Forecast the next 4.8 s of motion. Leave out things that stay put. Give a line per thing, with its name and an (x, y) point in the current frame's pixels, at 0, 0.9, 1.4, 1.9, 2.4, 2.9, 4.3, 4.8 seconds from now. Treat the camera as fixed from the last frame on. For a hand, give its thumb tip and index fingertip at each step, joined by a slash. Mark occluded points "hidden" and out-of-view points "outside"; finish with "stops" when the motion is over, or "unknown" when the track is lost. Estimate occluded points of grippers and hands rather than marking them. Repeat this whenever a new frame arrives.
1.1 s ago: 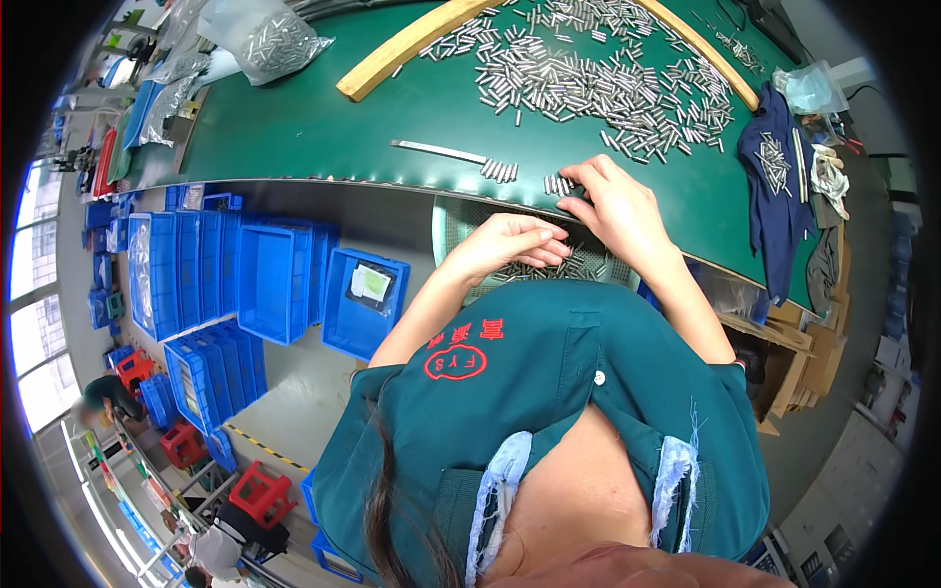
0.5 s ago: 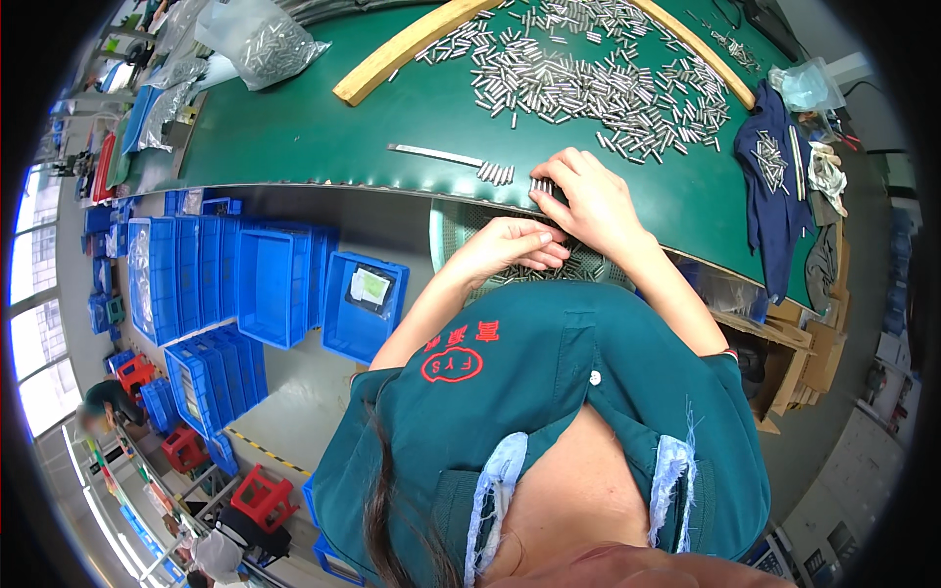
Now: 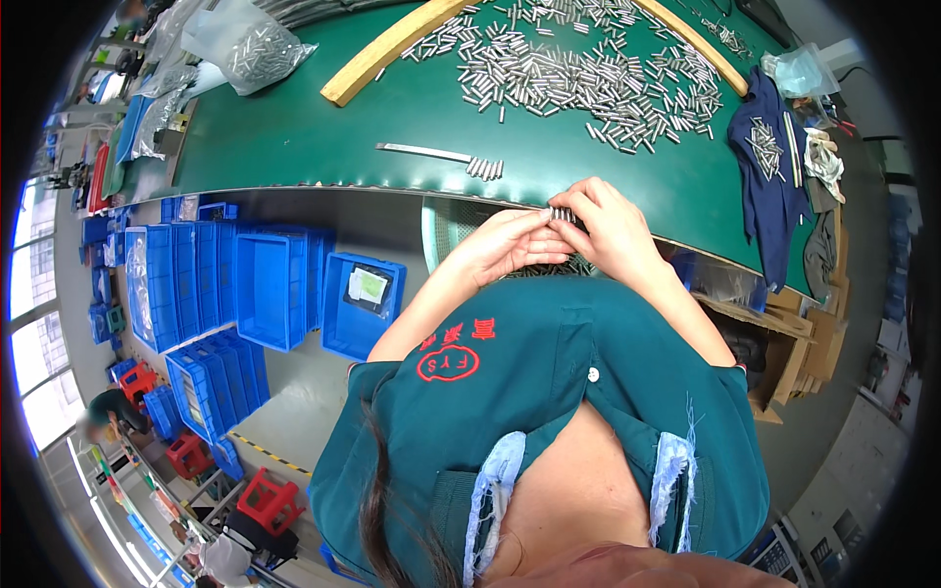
row of small metal pins: (562, 215) (558, 211) (554, 208) (555, 204) (557, 207) (560, 209) (528, 196) (537, 203)
left hand: (543, 208)/(564, 222) (555, 216)/(566, 224) (555, 214)/(566, 218) (561, 210)/(571, 216) (562, 213)/(572, 222) (560, 220)/(571, 226) (534, 206)/(551, 209) (544, 213)/(557, 220)
right hand: (560, 223)/(558, 202) (575, 224)/(556, 175) (578, 223)/(562, 174) (766, 137)/(780, 120) (592, 214)/(577, 162) (578, 217)/(560, 167) (580, 200)/(557, 178) (559, 208)/(541, 198)

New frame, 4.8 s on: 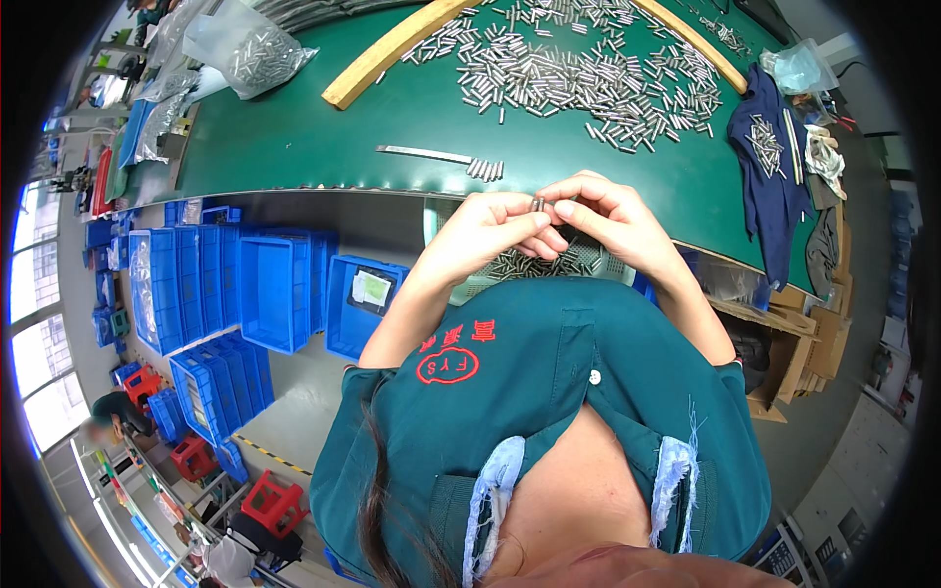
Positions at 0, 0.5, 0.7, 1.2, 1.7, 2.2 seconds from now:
row of small metal pins: (538, 204) (539, 202) (540, 200) (560, 200) hidden hidden
left hand: (545, 214)/(558, 221) (543, 209)/(554, 224) (543, 207)/(554, 222) (547, 233)/(560, 235) (461, 200)/(478, 197) (480, 180)/(482, 172)
right hand: (559, 209)/(541, 199) (557, 206)/(540, 198) (557, 202)/(540, 198) (565, 186)/(560, 205) (533, 199)/(534, 179) (498, 180)/(508, 158)

